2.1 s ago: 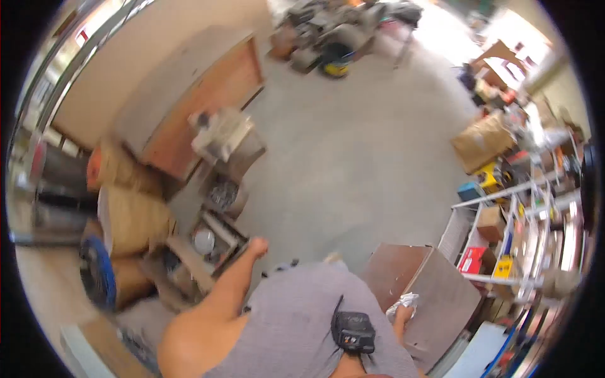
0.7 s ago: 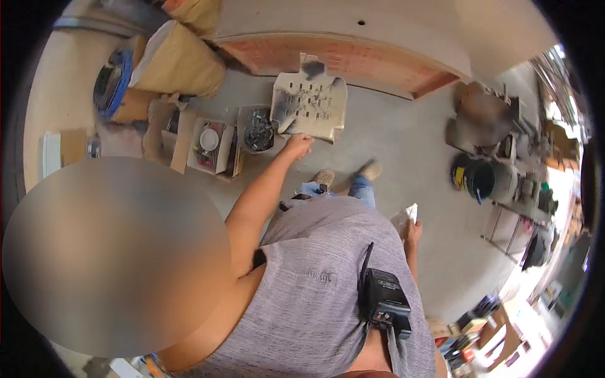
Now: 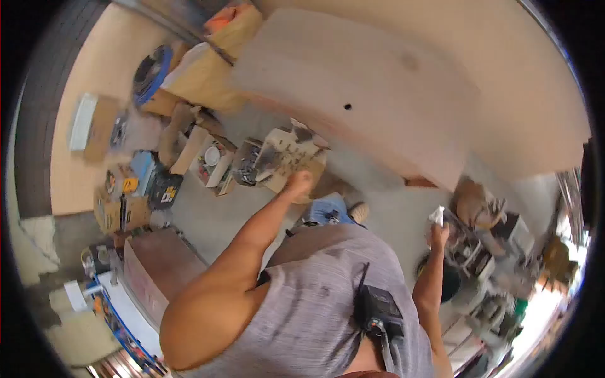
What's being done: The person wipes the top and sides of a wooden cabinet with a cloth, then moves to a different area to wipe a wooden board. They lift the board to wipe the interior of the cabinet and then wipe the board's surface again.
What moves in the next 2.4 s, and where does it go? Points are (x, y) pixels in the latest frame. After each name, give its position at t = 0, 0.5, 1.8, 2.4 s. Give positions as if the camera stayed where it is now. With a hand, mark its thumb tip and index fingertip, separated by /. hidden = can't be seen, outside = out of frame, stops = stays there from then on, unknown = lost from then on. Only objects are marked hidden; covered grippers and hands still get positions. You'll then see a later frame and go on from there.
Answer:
white cloth: (438, 216) (428, 232) hidden (442, 209)
wooden board lid with finger hole: (357, 90) (357, 90) (356, 75) (357, 77)
left hand: (311, 180)/(310, 177) (353, 120)/(352, 119) (353, 116)/(352, 110) (355, 118)/(351, 115)
right hand: (436, 224)/(439, 223) (427, 237)/(427, 236) (437, 207)/(436, 210) (440, 211)/(441, 213)

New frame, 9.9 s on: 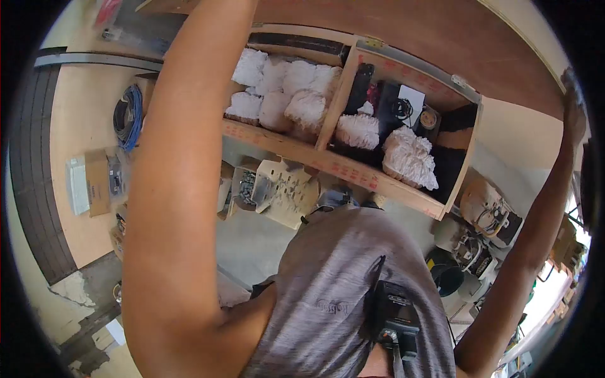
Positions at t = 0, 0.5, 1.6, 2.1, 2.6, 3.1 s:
white cloth: hidden (569, 109) (465, 221) (461, 190) (402, 166) (463, 275)
wooden board lid with finger hole: hidden (380, 25) (394, 124) (364, 113) (374, 117) (374, 117)

